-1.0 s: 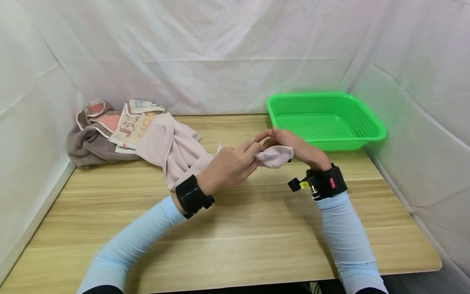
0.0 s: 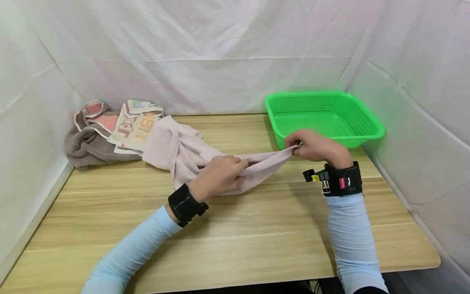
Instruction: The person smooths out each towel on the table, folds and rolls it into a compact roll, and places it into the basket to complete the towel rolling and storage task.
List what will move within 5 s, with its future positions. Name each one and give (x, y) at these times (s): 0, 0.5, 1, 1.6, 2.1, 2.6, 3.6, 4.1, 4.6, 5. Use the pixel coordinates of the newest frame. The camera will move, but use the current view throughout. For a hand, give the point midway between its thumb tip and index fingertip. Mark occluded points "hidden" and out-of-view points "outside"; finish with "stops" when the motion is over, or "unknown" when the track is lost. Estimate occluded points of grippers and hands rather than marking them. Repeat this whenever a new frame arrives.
pale pink towel: (192, 159) (213, 159) (236, 176) (235, 176) (240, 179) (261, 180) (255, 177) (266, 187) (266, 185) (282, 181)
left hand: (242, 175) (257, 195) (215, 151) (204, 150) (198, 160) (199, 162) (174, 156) (175, 177) (191, 151) (197, 160)
right hand: (295, 154) (307, 144) (296, 150) (287, 174) (304, 190) (328, 185) (302, 190) (332, 192) unknown

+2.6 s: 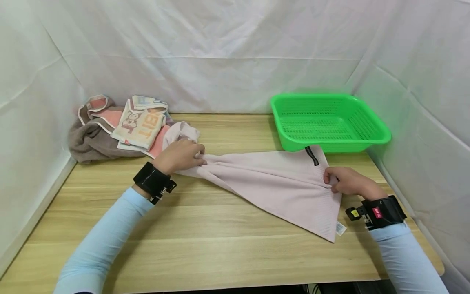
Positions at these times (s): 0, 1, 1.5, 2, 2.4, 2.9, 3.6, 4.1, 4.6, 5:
pale pink towel: (264, 181) (259, 178) (269, 189) (269, 186) (287, 184) (281, 184) (246, 183) (252, 189) (244, 193) (245, 193)
left hand: (202, 161) (178, 154) (178, 175) (195, 150) (200, 159) (193, 141) (187, 142) (171, 173) (138, 203) (161, 158)
right hand: (332, 189) (305, 193) (336, 195) unknown

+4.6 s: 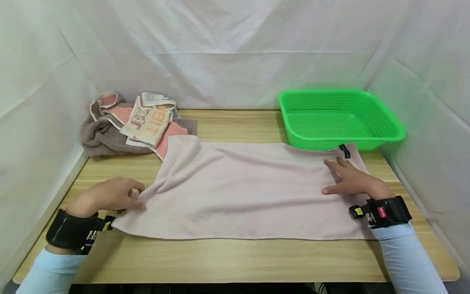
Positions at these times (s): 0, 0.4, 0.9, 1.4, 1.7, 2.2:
left hand: (145, 197) (168, 154) (144, 154) (164, 139) (164, 143) unknown
right hand: (327, 175) (327, 164) (333, 172) (349, 158) (353, 157) unknown

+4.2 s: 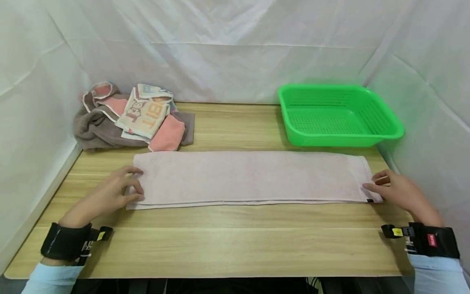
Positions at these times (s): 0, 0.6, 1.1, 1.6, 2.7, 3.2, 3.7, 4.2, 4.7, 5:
pale pink towel: (253, 177) (253, 177) (293, 179) (339, 173) (291, 173) (285, 174) (287, 170) (271, 180) (265, 175) (257, 166)
left hand: (139, 199) (146, 186) (181, 187) (228, 183) (234, 181) (219, 163) (230, 171) (229, 166) (230, 162) (238, 175)
right hand: (372, 180) (369, 177) (424, 158) (457, 112) (238, 158) (222, 175) (231, 177) (258, 172) (250, 151) (249, 142)

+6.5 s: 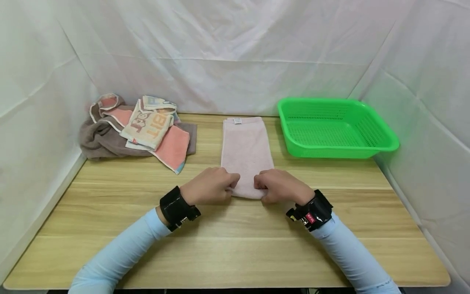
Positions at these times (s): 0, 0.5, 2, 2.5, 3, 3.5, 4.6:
left hand: (227, 189) (233, 180) (231, 176) (230, 182) (230, 178) stops
right hand: (264, 197) (260, 181) (258, 177) (260, 183) (260, 180) (258, 176) (258, 174)

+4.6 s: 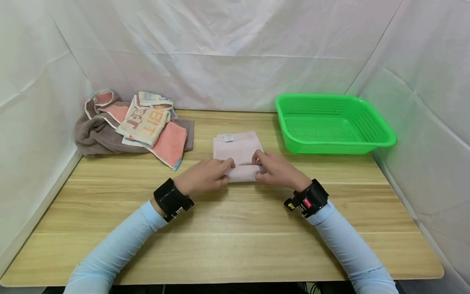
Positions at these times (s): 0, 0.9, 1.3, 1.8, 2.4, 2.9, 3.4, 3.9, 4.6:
pale pink towel: (239, 157) (240, 158) (240, 163) (240, 161) (241, 166) (242, 170) (240, 171) (243, 174) (239, 174)
right hand: (256, 170) (254, 171) (253, 170) (253, 173) (252, 175) (250, 171) (249, 174) (248, 170) (246, 176)

